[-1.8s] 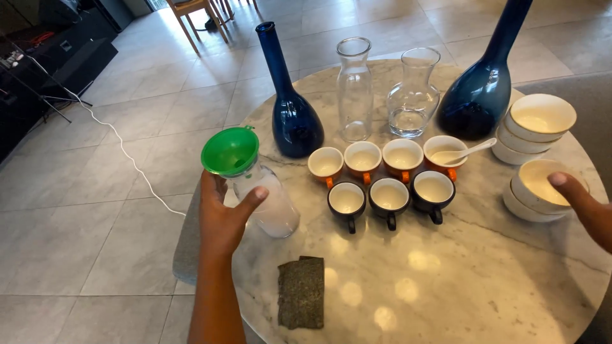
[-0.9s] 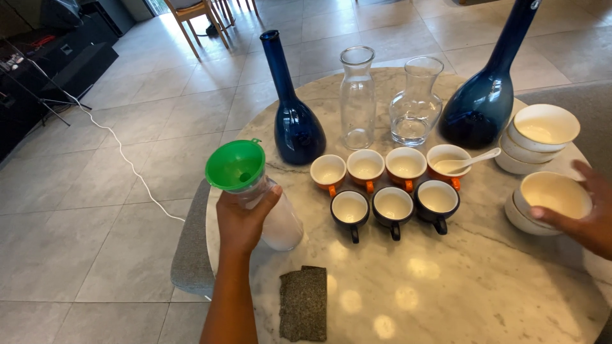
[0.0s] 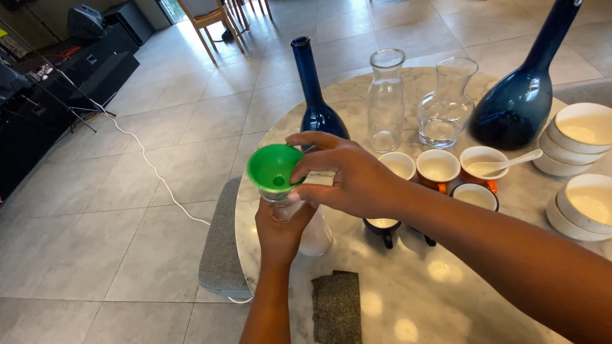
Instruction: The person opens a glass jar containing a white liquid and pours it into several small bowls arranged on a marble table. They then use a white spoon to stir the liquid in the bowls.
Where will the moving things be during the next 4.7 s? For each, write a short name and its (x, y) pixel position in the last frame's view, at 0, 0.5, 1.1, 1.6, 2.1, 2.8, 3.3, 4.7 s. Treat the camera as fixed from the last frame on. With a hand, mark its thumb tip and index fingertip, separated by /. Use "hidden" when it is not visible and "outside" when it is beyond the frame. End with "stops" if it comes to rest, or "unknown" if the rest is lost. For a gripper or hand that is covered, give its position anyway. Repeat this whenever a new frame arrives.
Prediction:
green plastic funnel: (275, 168) (272, 175) (304, 94) (304, 175) (305, 174) (295, 179) (289, 181) (317, 201)
left hand: (317, 200)/(292, 179) (316, 203)/(289, 180) (328, 234)/(284, 205) (330, 235)/(290, 214) (328, 233)/(289, 211) (329, 234)/(288, 212) (329, 236)/(284, 215) (329, 237)/(285, 218)
right hand: (296, 193)/(288, 181) (294, 192)/(293, 183) (315, 120)/(322, 117) (310, 182)/(312, 186) (310, 183)/(311, 188) (302, 186)/(304, 179) (291, 192)/(288, 180) (304, 197)/(297, 191)

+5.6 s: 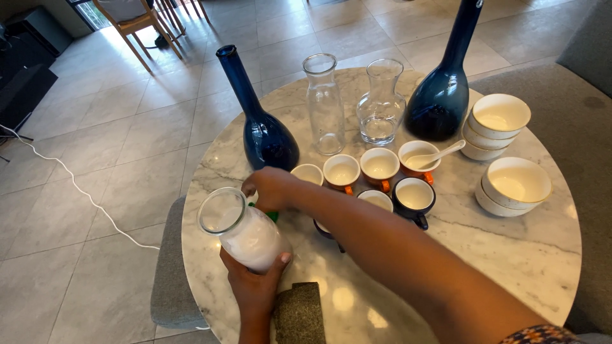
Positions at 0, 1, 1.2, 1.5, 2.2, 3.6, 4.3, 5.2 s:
small white bowl: (516, 183) (516, 183) (516, 183) (516, 183) hidden (521, 184) (542, 190) (358, 288)
right hand: (259, 205)/(246, 198) (301, 100)/(325, 74) (303, 96)/(325, 75) (301, 94)/(330, 65) (367, 91)/(377, 55) (510, 212)/(538, 157) (521, 224)/(559, 165) (355, 326)/(355, 257)

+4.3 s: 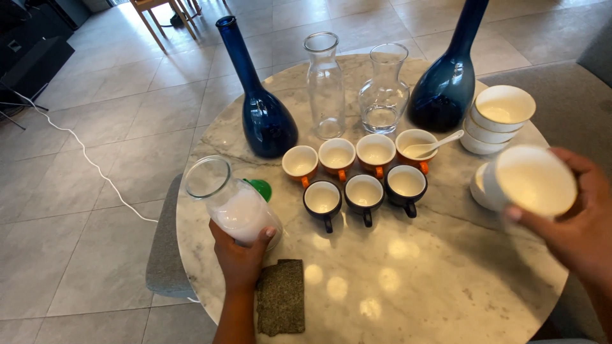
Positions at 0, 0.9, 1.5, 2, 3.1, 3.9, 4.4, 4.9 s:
small white bowl: (531, 182) (336, 265) stops
small white bowl: (483, 189) (483, 189) (483, 189) (483, 189) (483, 189) (483, 189) (483, 189) (476, 209)
right hand: (505, 214)/(550, 157) (330, 300)/(338, 236) (381, 257)/(373, 215) (392, 208)/(387, 162) (355, 222)/(343, 180) (339, 305)/(339, 259) (455, 210)/(502, 163) (458, 234)/(487, 171)

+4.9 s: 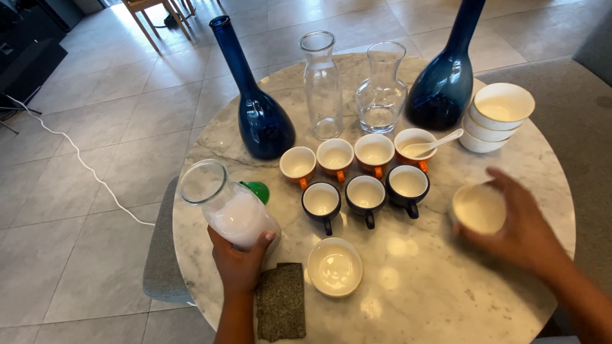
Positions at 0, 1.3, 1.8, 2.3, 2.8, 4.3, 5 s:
small white bowl: (479, 210) (396, 254) stops
small white bowl: (503, 104) (503, 104) (502, 105) (504, 98) (479, 177) (462, 172) (462, 172)
small white bowl: (490, 130) (490, 130) (490, 130) (490, 130) (490, 130) (493, 115) (462, 226)
right hand: (460, 235)/(488, 170) (385, 296)/(390, 217) (478, 136)/(515, 72) (481, 113)/(516, 65) (462, 200)/(492, 144) (473, 129)/(506, 89) (456, 258)/(462, 194)

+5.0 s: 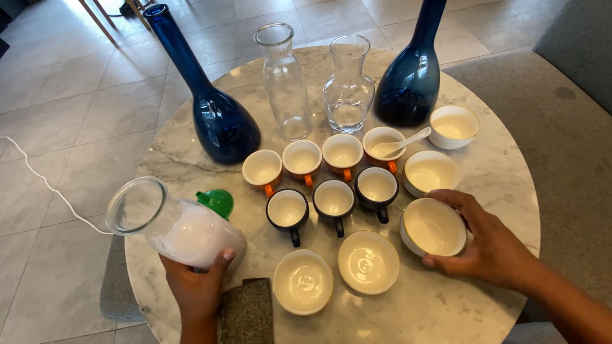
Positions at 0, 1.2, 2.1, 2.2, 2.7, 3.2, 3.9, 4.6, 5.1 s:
gray scouring pad: (247, 312) (247, 312) (247, 312) (247, 312) (247, 312) (247, 312) (247, 312) (245, 318) (206, 313)
small white bowl: (431, 173) (431, 173) (443, 183) (449, 189) (461, 199) stops
small white bowl: (433, 228) (419, 230) stops
left hand: (229, 249)/(173, 228) (228, 250)/(175, 231) (228, 250)/(174, 232) (228, 250)/(174, 232) (228, 251)/(174, 231) (229, 250)/(171, 231) (227, 253)/(176, 230) (272, 337)/(240, 317) (242, 330)/(219, 319)
right hand: (428, 263)/(432, 196) (416, 273)/(414, 194) (448, 217)/(452, 212) (454, 222)/(456, 216) (477, 241)/(470, 214) (367, 298)/(363, 280) (313, 307)/(306, 312) (388, 285)/(365, 286) (361, 298)/(349, 290)

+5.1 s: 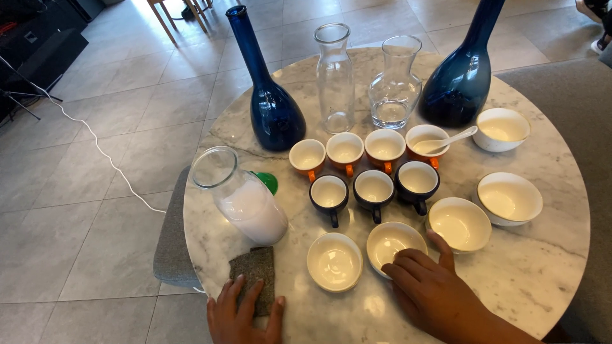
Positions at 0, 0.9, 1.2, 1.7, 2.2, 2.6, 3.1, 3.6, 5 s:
small white bowl: (508, 199) (508, 199) (508, 199) (508, 199) (508, 199) (510, 197) (508, 210) (512, 214) (512, 214)
small white bowl: (459, 225) (459, 225) (458, 227) (451, 246) stops
left hand: (282, 297)/(263, 285) (353, 285)/(304, 246) (351, 282)/(303, 246) (350, 283)/(296, 246) (347, 280)/(293, 247) (351, 282)/(297, 247) (360, 288)/(304, 248) (398, 288)/(387, 285) (362, 296)/(311, 244)
right hand: (397, 281)/(386, 272) (422, 281)/(435, 220) (463, 264)/(462, 253) (443, 295)/(461, 239) (447, 291)/(467, 215) (503, 224)/(530, 166) (493, 247)/(530, 175) (444, 293)/(452, 202) (475, 147)/(505, 98)

